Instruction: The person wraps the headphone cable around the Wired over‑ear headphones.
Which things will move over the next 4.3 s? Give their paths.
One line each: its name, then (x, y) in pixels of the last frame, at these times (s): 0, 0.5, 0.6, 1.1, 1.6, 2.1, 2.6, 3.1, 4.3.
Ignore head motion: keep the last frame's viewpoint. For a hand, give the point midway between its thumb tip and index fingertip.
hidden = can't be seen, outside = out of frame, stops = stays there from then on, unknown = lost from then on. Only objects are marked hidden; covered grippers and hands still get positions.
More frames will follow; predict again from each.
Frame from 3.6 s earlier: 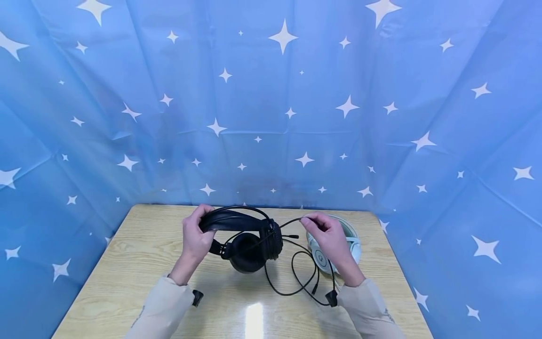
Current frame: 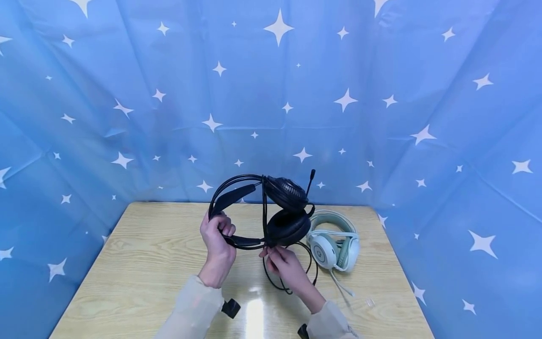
black wired over-ear headphones: (264, 213) (261, 212) (259, 213) (250, 218) (251, 230) (252, 231) (252, 235) (255, 243) (256, 258)
left hand: (229, 219) (227, 220) (226, 220) (226, 222) (229, 231) (231, 230) (231, 229) (234, 232) (227, 238)
right hand: (271, 253) (270, 256) (270, 257) (267, 261) (277, 251) (283, 246) (296, 226) (297, 219) (299, 222)

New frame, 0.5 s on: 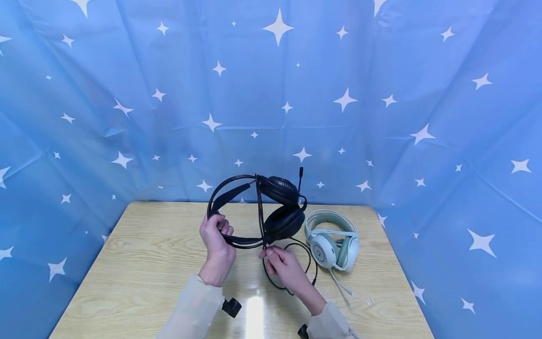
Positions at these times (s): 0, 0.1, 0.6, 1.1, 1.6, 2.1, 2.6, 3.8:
black wired over-ear headphones: (261, 212) (258, 212) (250, 218) (251, 230) (252, 230) (252, 235) (255, 243) (255, 257)
left hand: (227, 219) (226, 219) (226, 221) (229, 231) (231, 230) (231, 229) (234, 232) (227, 237)
right hand: (270, 255) (270, 257) (266, 260) (277, 250) (282, 246) (296, 226) (297, 218) (298, 222)

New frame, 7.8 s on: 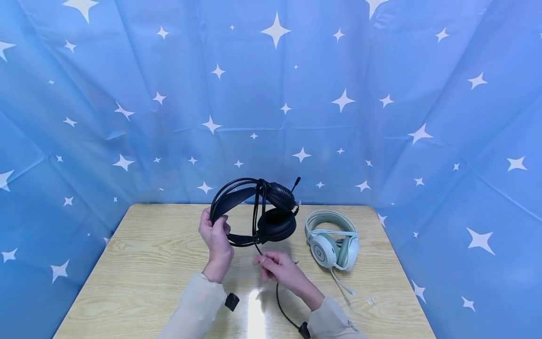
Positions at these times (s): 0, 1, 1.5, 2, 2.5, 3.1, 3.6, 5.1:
black wired over-ear headphones: (257, 213) (252, 217) (251, 228) (256, 239) (257, 250) (257, 259) (260, 265) (268, 239)
left hand: (230, 216) (231, 218) (231, 225) (235, 227) (232, 234) (232, 239) (232, 238) (231, 228)
right hand: (264, 262) (276, 245) (292, 227) (295, 224) (298, 222) (301, 226) (293, 232) unknown

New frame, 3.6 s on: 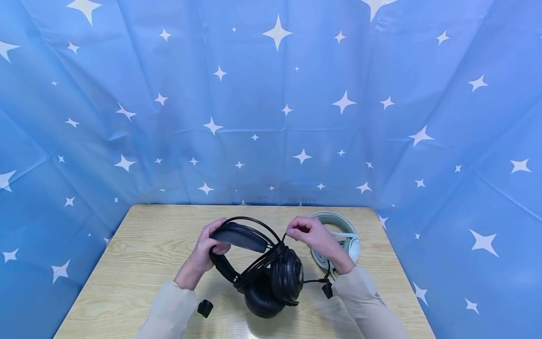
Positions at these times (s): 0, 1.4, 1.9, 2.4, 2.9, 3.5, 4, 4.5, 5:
black wired over-ear headphones: (261, 266) (269, 240) (270, 229) (266, 220) (265, 219) (256, 217) (257, 222) (256, 230) (258, 241)
left hand: (232, 239) (232, 229) (233, 226) (231, 222) (232, 221) (233, 220) (237, 221) (237, 227) (243, 229)

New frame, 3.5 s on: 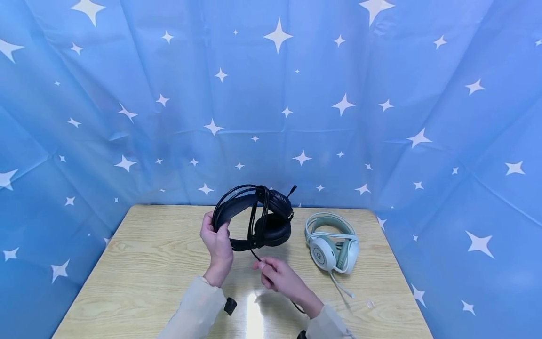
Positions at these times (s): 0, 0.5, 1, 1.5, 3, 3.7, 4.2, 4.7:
black wired over-ear headphones: (256, 218) (257, 222) (256, 230) (258, 242) (262, 264) stops
left hand: (233, 220) (237, 221) (237, 227) (243, 229) (245, 240) (249, 237) (254, 230) (258, 222)
right hand: (263, 268) (266, 262) (284, 246) (296, 236) (302, 239) (294, 241) (285, 242) (286, 241)

